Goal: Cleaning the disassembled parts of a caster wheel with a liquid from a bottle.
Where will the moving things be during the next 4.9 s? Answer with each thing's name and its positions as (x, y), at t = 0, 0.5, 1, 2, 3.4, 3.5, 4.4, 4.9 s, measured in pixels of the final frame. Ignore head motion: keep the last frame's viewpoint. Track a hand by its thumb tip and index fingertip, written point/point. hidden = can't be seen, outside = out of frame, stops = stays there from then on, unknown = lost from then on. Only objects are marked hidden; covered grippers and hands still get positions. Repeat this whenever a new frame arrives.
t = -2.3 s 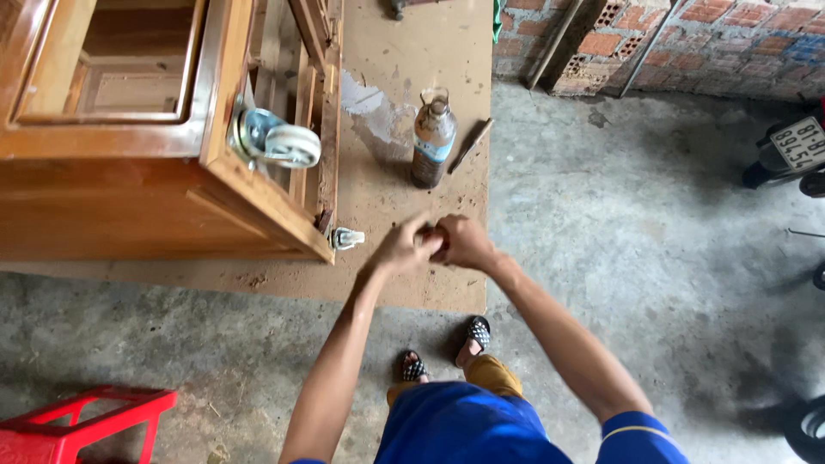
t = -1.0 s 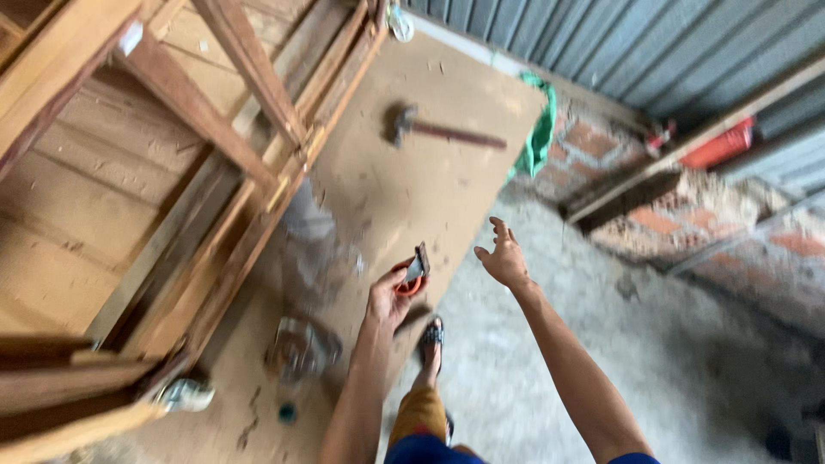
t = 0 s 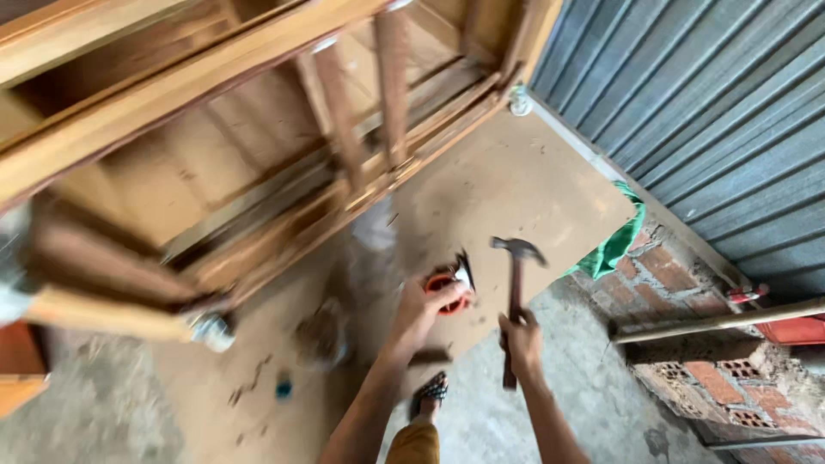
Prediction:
orange caster wheel: (450, 286) (318, 461) outside outside (284, 456) (252, 441) outside outside
claw hammer with wooden handle: (514, 299) outside outside outside outside outside outside outside
left hand: (466, 283)/(460, 273) (340, 455)/outside outside (330, 451)/outside (285, 427)/(279, 457) (250, 408)/(246, 447) outside outside
right hand: (500, 311)/(508, 313) outside outside outside outside outside outside outside

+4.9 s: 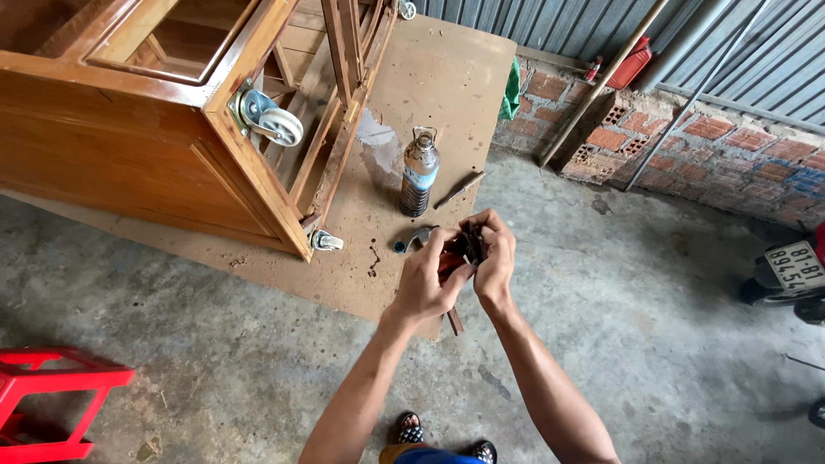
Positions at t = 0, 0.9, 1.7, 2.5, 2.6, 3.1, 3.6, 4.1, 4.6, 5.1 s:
orange caster wheel: (459, 254) (406, 233) (368, 211) (344, 275) (343, 269) (361, 236) (373, 228) (372, 222) (373, 219) (350, 196)
claw hammer with wooden handle: (442, 282) (442, 282) (431, 260) (431, 273) stops
small blue bottle cap: (401, 246) (401, 246) (401, 246) (401, 246) (401, 246) (395, 218) (376, 215) (368, 207) (363, 202) (429, 202)
left hand: (478, 262)/(467, 232) (385, 227)/(415, 224) (353, 197)/(376, 207) (338, 262)/(342, 274) (337, 256)/(342, 269) (356, 217)/(367, 235) (375, 210)/(380, 228) (369, 204)/(377, 223) (372, 200)/(379, 217) (343, 185)/(353, 186)
right hand: (485, 230)/(465, 224) (452, 299)/(466, 280) (440, 298)/(449, 285) (390, 260)/(401, 240) (391, 261)/(398, 245) (383, 231)/(390, 208) (382, 231)/(377, 211) (384, 224)/(374, 204) (385, 223)/(375, 202) (428, 215)/(439, 209)

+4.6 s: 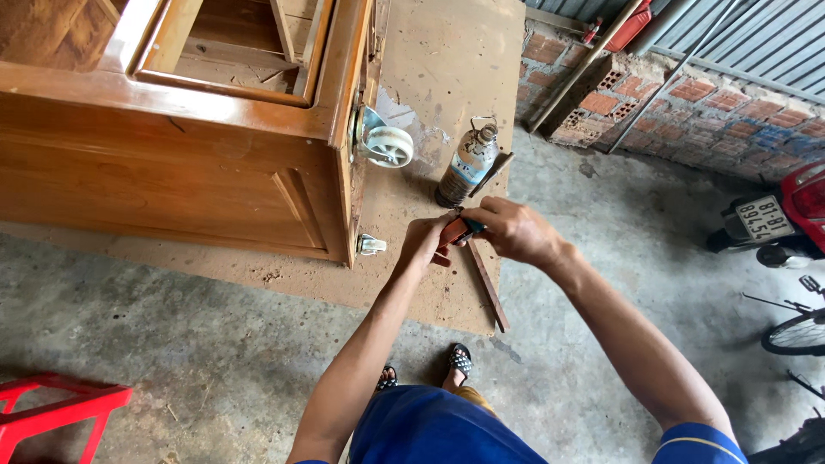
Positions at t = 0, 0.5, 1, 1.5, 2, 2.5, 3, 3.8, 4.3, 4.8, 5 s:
orange caster wheel: (455, 232) (415, 203) (422, 173) (421, 153) (434, 148) (479, 137) (496, 137) (502, 138) (502, 134) (486, 132) (474, 110)
plastic bottle of dark liquid: (468, 165) (468, 165) (468, 165) (473, 162) (497, 150) (576, 117) (599, 110) (608, 97) (610, 93) (533, 135) (511, 140)
small blue bottle cap: (474, 226) (506, 212) (419, 275) (426, 261) stops
left hand: (456, 213)/(457, 228) (407, 193)/(415, 192) (409, 165)/(423, 166) (415, 136)/(428, 153) (433, 130)/(439, 150) (484, 120)/(479, 141) (502, 119)/(493, 140) (510, 115)/(500, 138) (508, 114)/(501, 136) (489, 112)/(491, 134) (477, 91)/(480, 115)
right hand: (473, 237)/(463, 216) (489, 215)/(498, 207) (413, 284)/(409, 268) (454, 187)/(500, 155) (483, 166)/(504, 146) (565, 138)/(557, 109) (585, 130)/(574, 106) (590, 132)/(576, 101) (593, 129)/(579, 97) (536, 150)/(539, 125) (498, 157)/(515, 132)

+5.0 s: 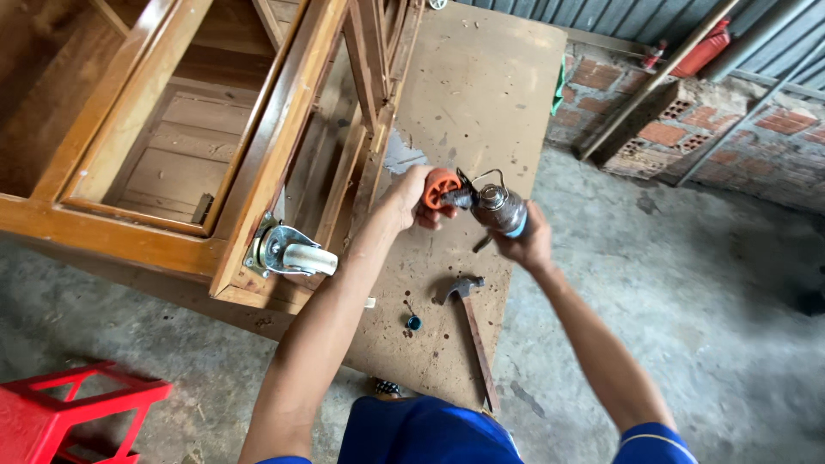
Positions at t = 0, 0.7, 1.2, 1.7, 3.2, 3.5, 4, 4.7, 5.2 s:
orange caster wheel: (447, 191) (474, 158) (486, 157) (494, 160) (421, 256) stops
plastic bottle of dark liquid: (503, 213) (481, 218) (477, 220) (480, 221) (529, 239) (529, 239) (519, 288) (706, 336) outside
small blue bottle cap: (414, 322) (414, 322) (414, 322) (414, 322) (414, 322) (414, 322) (445, 304) (763, 316) outside
left hand: (452, 172)/(458, 193) (481, 139)/(474, 161) (494, 139)/(481, 161) (502, 143)/(487, 162) (427, 266)/(428, 258) (422, 275)/(408, 249) (452, 311)/(443, 297) (738, 325)/(737, 306) outside
right hand: (489, 229)/(508, 204) (450, 223)/(477, 203) (448, 220)/(475, 196) (447, 219)/(477, 194) (500, 255)/(539, 236) (499, 257)/(541, 238) (490, 296)/(533, 281) (634, 330)/(668, 326) (738, 290)/(778, 283)

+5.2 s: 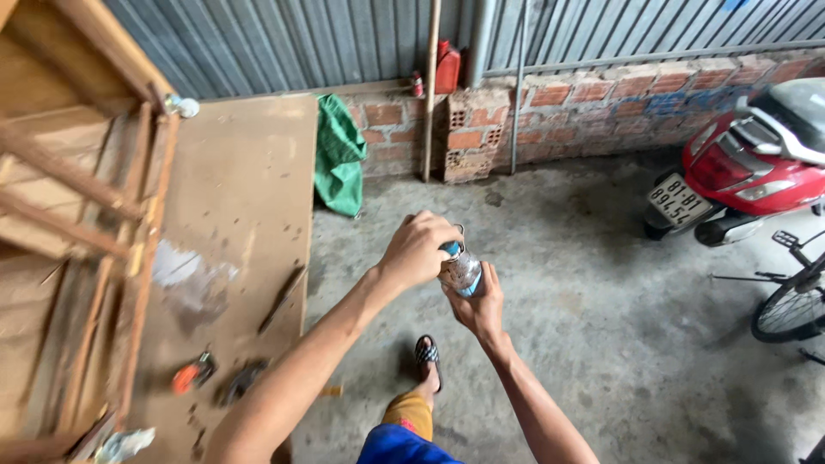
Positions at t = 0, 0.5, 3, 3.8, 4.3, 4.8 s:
orange caster wheel: (193, 374) (193, 374) (193, 374) (198, 364) (74, 399) (3, 452)
plastic bottle of dark liquid: (462, 272) (494, 145) hidden hidden hidden hidden
small blue bottle cap: (451, 247) (490, 102) hidden hidden hidden hidden
left hand: (454, 252)/(461, 236) (491, 116)/(480, 114) (245, 393)/(228, 343) outside (87, 411)/(92, 388) (45, 463)/(24, 399)
right hand: (447, 287)/(472, 268) (479, 158)/(499, 143) (365, 244)/(358, 249) (202, 367)/(200, 357) (63, 415)/(70, 385) outside/(13, 397)

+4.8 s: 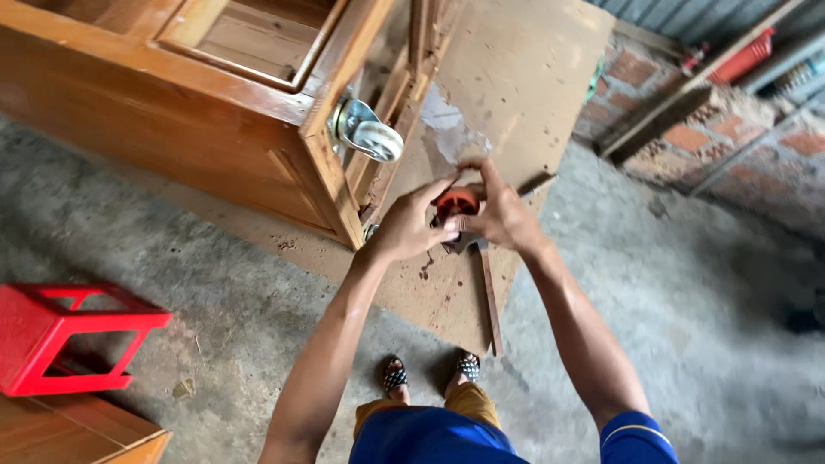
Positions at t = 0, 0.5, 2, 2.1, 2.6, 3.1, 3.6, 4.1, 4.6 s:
orange caster wheel: (458, 213) (440, 242) (439, 265) (439, 262) (431, 262) (431, 262) (434, 262) (437, 267) (454, 269)
claw hammer with wooden handle: (490, 290) (488, 284) (458, 312) (463, 311) (475, 314) (467, 319) (456, 328) (451, 326) (486, 323)
left hand: (456, 238)/(459, 177) (436, 254)/(419, 240) (436, 283)/(437, 269) (438, 281)/(439, 270) (440, 273)/(432, 266) (441, 274)/(438, 266) (434, 270)/(435, 269) (435, 270)/(437, 270) (441, 290)/(447, 271)
right hand: (438, 233)/(452, 171) (473, 288)/(500, 275) (455, 324)/(456, 329) (459, 326)/(456, 333) (472, 334)/(462, 337) (464, 337)/(451, 342) (450, 344)/(443, 349) (450, 339)/(444, 346) (479, 331)/(474, 334)

